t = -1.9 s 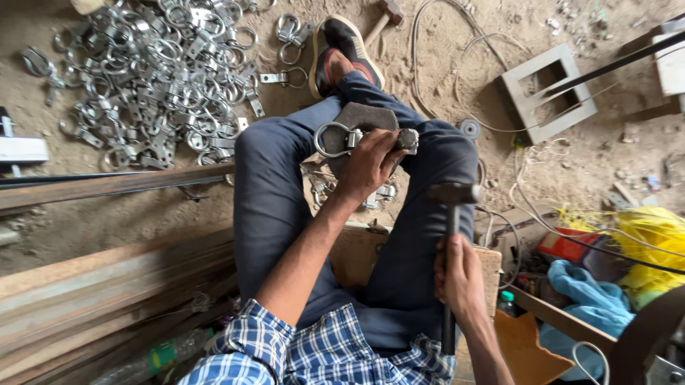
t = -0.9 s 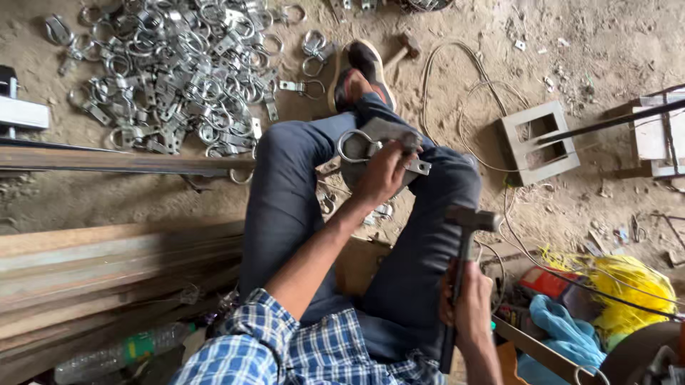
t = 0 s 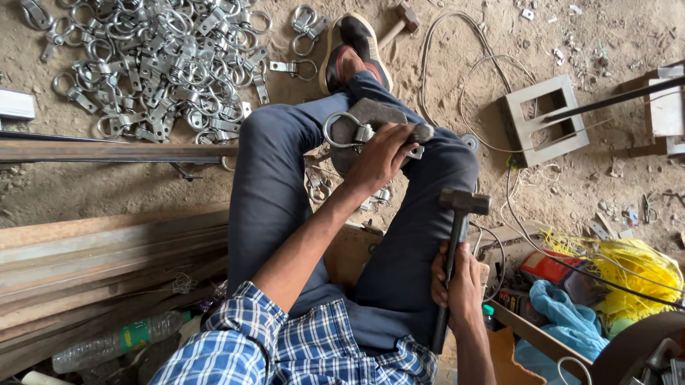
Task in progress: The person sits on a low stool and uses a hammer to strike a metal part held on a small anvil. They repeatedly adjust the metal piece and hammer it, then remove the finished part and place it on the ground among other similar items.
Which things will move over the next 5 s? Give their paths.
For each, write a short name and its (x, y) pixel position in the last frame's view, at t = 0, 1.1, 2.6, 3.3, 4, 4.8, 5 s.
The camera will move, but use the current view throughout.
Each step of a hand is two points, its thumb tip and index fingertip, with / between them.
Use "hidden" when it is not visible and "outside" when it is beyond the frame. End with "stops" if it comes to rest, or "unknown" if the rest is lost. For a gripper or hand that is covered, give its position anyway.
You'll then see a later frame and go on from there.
black metal-handled hammer: (457, 235) (470, 209) (585, 190) (453, 251) (462, 238) (626, 229) (447, 191)
steel ring with strap bracket: (363, 135) (355, 136) (361, 151) (360, 133) (364, 133) (369, 143) (370, 143)
steel punch rod: (418, 136) (403, 132) (415, 150) (384, 126) (385, 143) (415, 159) (418, 157)
left hand: (416, 144)/(418, 126) (412, 137)/(412, 122) (411, 155)/(412, 136) (396, 130)/(400, 122) (397, 148)/(400, 141) (410, 163)/(413, 146) (415, 161)/(420, 145)
right hand: (467, 244)/(441, 251) (484, 224)/(452, 234) (506, 229)/(496, 233) (469, 253)/(439, 263) (477, 246)/(446, 257) (538, 253)/(519, 270) (441, 216)/(453, 212)

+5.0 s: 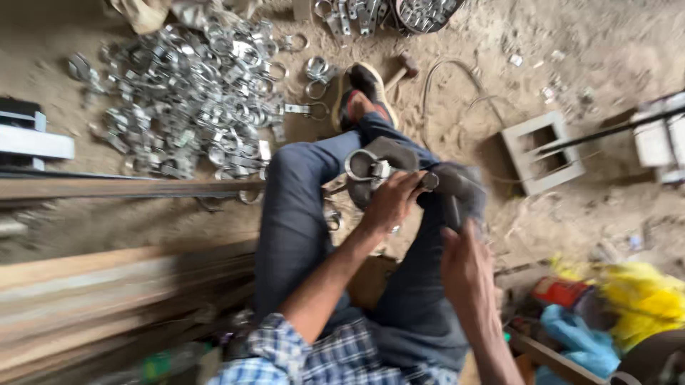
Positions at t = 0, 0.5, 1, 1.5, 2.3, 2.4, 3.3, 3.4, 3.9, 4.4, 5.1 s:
black metal-handled hammer: (454, 214) (460, 267) (466, 260) (464, 255) (506, 217) (492, 233) (472, 247) (472, 244) (475, 239) (491, 199) (527, 156)
steel ring with strap bracket: (380, 170) (377, 156) (375, 161) (373, 161) (372, 159) (371, 156) (388, 160) (388, 160) (389, 164) (378, 168) (378, 171)
steel punch rod: (426, 183) (400, 151) (414, 140) (431, 147) (427, 160) (416, 158) (374, 274) (365, 279) stops
left hand: (422, 187)/(427, 172) (406, 158)/(408, 155) (415, 152)/(414, 143) (424, 159)/(422, 150) (427, 162)/(427, 150) (418, 165)/(415, 155) (365, 274)/(366, 259) (363, 230)/(366, 220) (357, 161)/(362, 154) (346, 162)/(339, 151) (348, 171)/(340, 161)
right hand: (449, 237)/(460, 233) (477, 272)/(443, 282) (482, 269)/(451, 279) (473, 267)/(447, 278) (510, 230)/(487, 249) (498, 244)/(473, 259) (480, 253)/(458, 261) (480, 251)/(458, 259) (482, 246)/(459, 256) (492, 215)/(473, 230) (529, 181)/(499, 186)

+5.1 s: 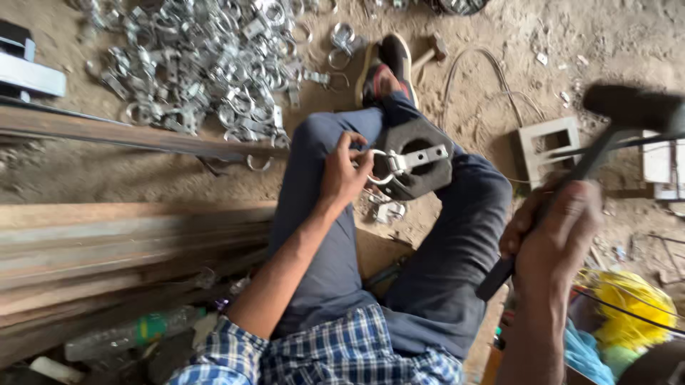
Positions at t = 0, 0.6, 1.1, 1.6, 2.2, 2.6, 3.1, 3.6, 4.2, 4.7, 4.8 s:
black metal-handled hammer: (583, 166) (495, 215) (479, 211) (483, 179) (533, 170) (585, 151) (475, 202) (533, 205) (497, 185) (447, 193) (470, 204)
left hand: (370, 159)/(363, 147) (375, 153)/(371, 144) (380, 192)/(388, 190) (376, 189)/(386, 182) (376, 189)/(389, 183) (378, 190)/(390, 184) (374, 183)/(389, 177) (379, 161)/(379, 155) (379, 169)/(376, 164) (376, 159)/(374, 157) (376, 160)/(374, 157)
right hand: (582, 194)/(545, 195) (494, 223)/(472, 229) (478, 235)/(491, 202) (461, 205)/(468, 188) (497, 204)/(547, 180) (548, 194)/(594, 157) (462, 210)/(486, 177) (519, 235)/(561, 199) (486, 205)/(516, 169) (463, 207)/(489, 174) (458, 207)/(477, 174)

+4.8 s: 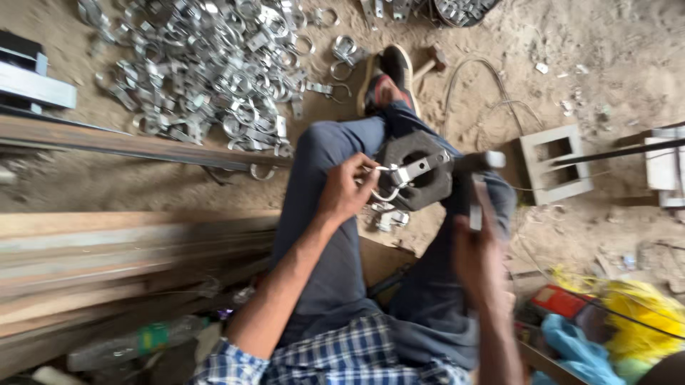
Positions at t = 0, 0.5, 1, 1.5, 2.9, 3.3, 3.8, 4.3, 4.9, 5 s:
black metal-handled hammer: (475, 209) (495, 238) (646, 226) (515, 207) (576, 172) (508, 208) (455, 193) (499, 235) (501, 230) (500, 228)
steel ring with strap bracket: (404, 174) (413, 172) (411, 162) (414, 171) (410, 167) (415, 177) (406, 172) (409, 164) (409, 173) (409, 177)
left hand: (381, 164)/(379, 161) (390, 189)/(399, 182) (382, 187)/(394, 181) (386, 193)/(397, 187) (381, 168)/(382, 160) (381, 172)/(383, 165) (383, 167)/(384, 163) (393, 156)/(385, 146) (393, 162)/(389, 147) (393, 166)/(391, 153)
right hand: (463, 212)/(482, 179) (491, 256)/(504, 227) (609, 232)/(669, 205) (505, 218)/(534, 182) (519, 204)/(565, 182) (497, 208)/(517, 173) (453, 212)/(466, 173) (488, 254)/(507, 224) (493, 245)/(511, 216) (492, 244)/(509, 215)

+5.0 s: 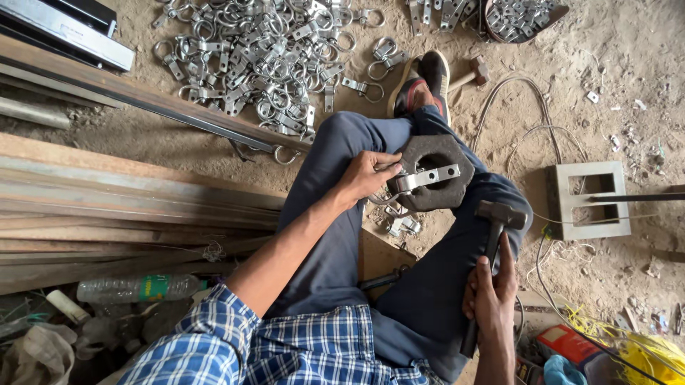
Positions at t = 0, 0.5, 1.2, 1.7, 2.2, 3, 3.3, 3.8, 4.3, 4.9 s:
black metal-handled hammer: (493, 246) (491, 245) (487, 249) (480, 249) (496, 241) (512, 218) (517, 210) (464, 228) (456, 223) (428, 175)
steel ring with strap bracket: (413, 182) (410, 187) (415, 163) (422, 183) (419, 176) (417, 183) (412, 177) (414, 174) (394, 164) (386, 158)
left hand: (399, 168)/(400, 156) (402, 175)/(400, 165) (401, 177)/(396, 167) (395, 199)/(408, 183) (391, 197)/(391, 152) (391, 199)/(394, 156) (391, 199)/(392, 155) (398, 183)/(386, 178) (368, 151)/(379, 166) (362, 151)/(373, 164)
right hand: (481, 259)/(506, 235) (483, 259)/(504, 234) (478, 264)/(499, 238) (467, 261)/(492, 237) (476, 249)/(508, 219) (499, 226)/(546, 186) (475, 220)/(522, 198) (449, 245)/(481, 214) (449, 243)/(471, 213) (419, 201)/(437, 163)

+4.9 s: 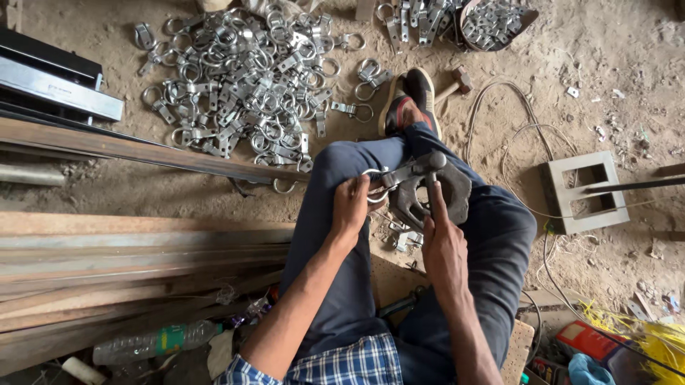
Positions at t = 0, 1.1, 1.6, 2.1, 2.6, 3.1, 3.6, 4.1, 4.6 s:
black metal-handled hammer: (433, 192) (438, 225) (433, 227) (436, 224) (431, 236) (423, 236) (419, 241) stops
left hand: (365, 176)/(377, 187) (399, 163)/(390, 140) (414, 181)/(411, 166) (415, 181)/(410, 163) (415, 183)/(406, 162) (426, 197)/(420, 162) (435, 199)/(432, 170) (432, 203)/(430, 169) (412, 184)/(398, 160)
right hand: (428, 218)/(440, 180) (434, 250)/(462, 214) (430, 246)/(462, 219) (428, 245)/(458, 218) (433, 261)/(440, 231) (445, 252)/(446, 217) (524, 199)/(522, 182) (437, 192)/(436, 187) (430, 184)/(429, 177)

